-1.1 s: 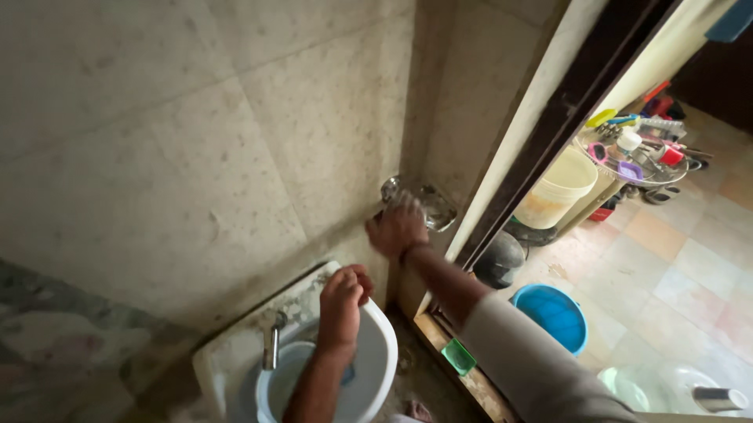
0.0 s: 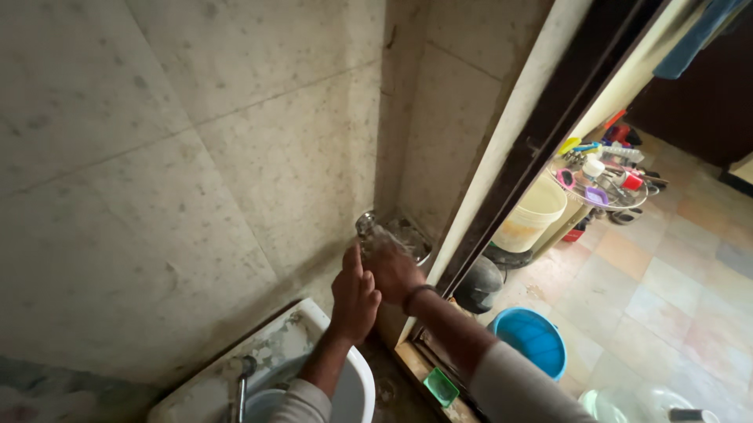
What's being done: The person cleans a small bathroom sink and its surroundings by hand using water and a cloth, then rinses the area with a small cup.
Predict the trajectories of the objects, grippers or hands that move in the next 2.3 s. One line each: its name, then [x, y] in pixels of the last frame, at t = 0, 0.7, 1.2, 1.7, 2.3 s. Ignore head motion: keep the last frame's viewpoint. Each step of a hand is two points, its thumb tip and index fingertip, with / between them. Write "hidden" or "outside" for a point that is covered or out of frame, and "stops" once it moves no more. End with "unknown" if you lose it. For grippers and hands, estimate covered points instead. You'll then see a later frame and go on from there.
small grey scrubbing cloth: [385, 240] [386, 234] [402, 237] [396, 229] [403, 251]
left hand: [372, 272]/[355, 241] [359, 283]/[345, 244] [354, 282]/[338, 251] [354, 268]/[349, 244] [359, 279]/[360, 259]
right hand: [364, 264]/[363, 245] [359, 265]/[367, 243] [376, 274]/[374, 262] [367, 260]/[375, 258] [376, 272]/[385, 268]

